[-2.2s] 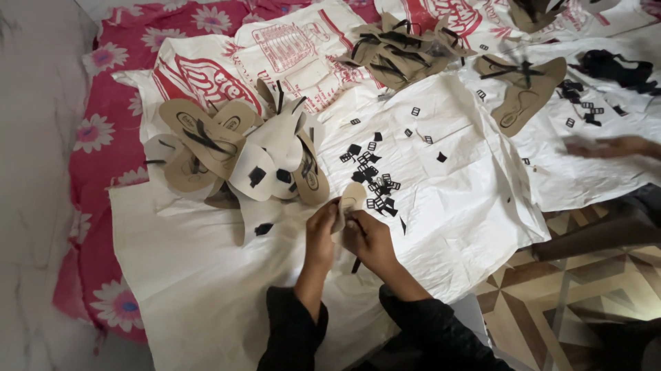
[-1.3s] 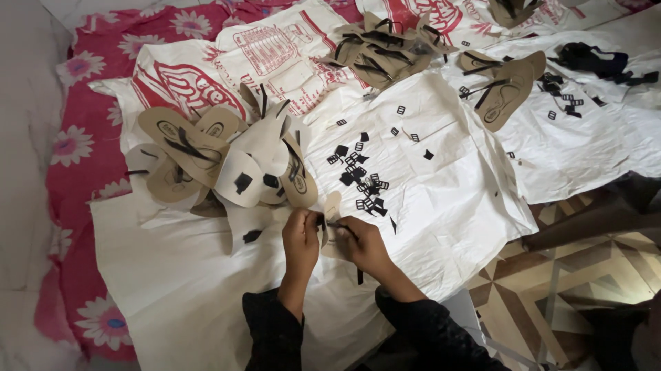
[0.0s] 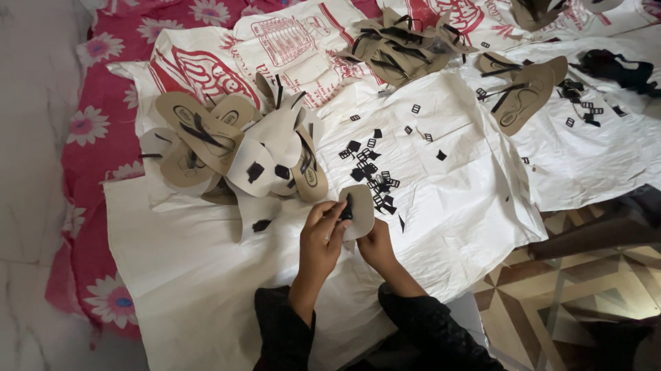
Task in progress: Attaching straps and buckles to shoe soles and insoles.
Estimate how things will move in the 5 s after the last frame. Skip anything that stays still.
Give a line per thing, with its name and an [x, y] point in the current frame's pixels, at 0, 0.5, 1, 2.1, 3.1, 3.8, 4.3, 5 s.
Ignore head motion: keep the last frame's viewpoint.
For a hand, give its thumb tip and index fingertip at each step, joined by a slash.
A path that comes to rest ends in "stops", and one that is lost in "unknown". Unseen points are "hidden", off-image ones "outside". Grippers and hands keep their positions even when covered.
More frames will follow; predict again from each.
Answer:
tan insole with white underside, black strap and patch: [356, 212] [354, 213] [353, 217] [350, 219] [350, 216] [332, 200] [334, 221] [341, 264]
left hand: [347, 222]/[344, 202] [336, 225]/[342, 206] [340, 217]/[337, 209] [333, 214]/[335, 207] [326, 215]/[329, 209] [334, 206]/[330, 205] [331, 228]/[330, 214] [341, 248]/[343, 245]
right hand: [356, 226]/[352, 225] [357, 230]/[351, 225] [355, 230]/[351, 223] [353, 230]/[346, 223] [356, 230]/[349, 223] [350, 211]/[352, 192] [353, 213]/[355, 219] [338, 197]/[306, 192]

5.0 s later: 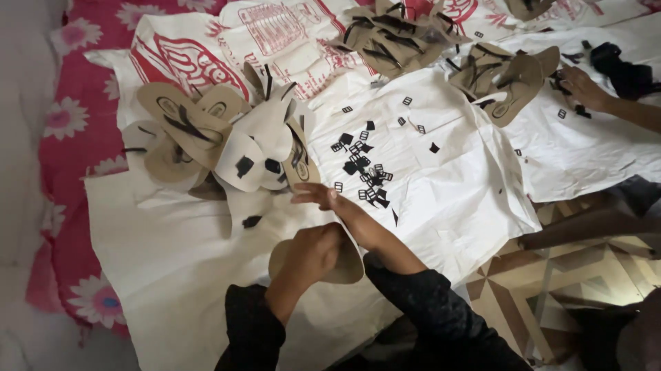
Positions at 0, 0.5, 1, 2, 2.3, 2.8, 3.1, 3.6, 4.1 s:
tan insole with white underside, black strap and patch: [336, 258] [338, 240] [336, 236] [314, 229] [324, 234] [316, 243] [311, 236] [209, 105] [206, 119]
left hand: [336, 242]/[337, 239] [337, 249]/[343, 238] [335, 239]/[340, 233] [325, 224]/[321, 207] [326, 219]/[330, 224] [320, 215]/[328, 219] [301, 195]/[299, 184] [232, 140]/[228, 118] [322, 196]/[322, 178]
right hand: [332, 190]/[299, 186] [415, 151]/[391, 126] [354, 181]/[336, 145] [319, 219]/[313, 197] [329, 232]/[314, 205] [324, 239]/[308, 213] [323, 234]/[321, 206] [359, 240]/[365, 216] [358, 243]/[358, 220]

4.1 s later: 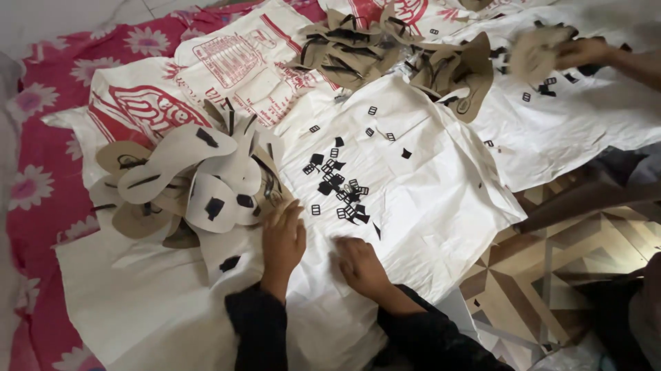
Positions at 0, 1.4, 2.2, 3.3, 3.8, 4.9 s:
tan insole with loose black strap: hidden hidden [322, 220] [321, 257] [305, 263] [293, 256]
left hand: [297, 222]/[294, 203] [292, 231]/[288, 214] [271, 217]/[286, 210] [303, 236]/[307, 237] [301, 259]/[305, 248] [286, 251]/[284, 250]
right hand: [341, 262]/[338, 240] [441, 122]/[453, 120] [354, 234]/[343, 229] [333, 294]/[324, 296] [337, 192]/[338, 173] [325, 254]/[301, 242]

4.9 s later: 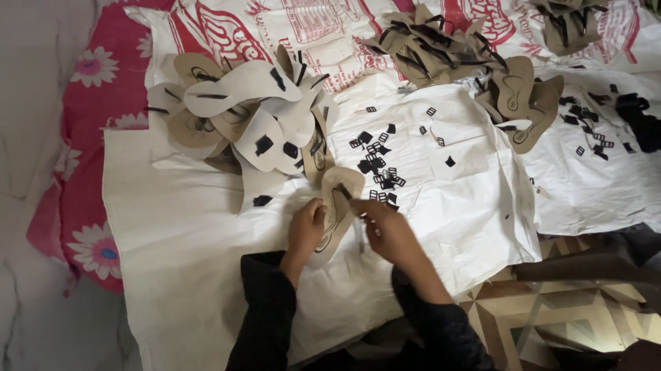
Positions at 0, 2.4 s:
right hand: [370, 222]/[354, 202] [352, 233]/[346, 220]

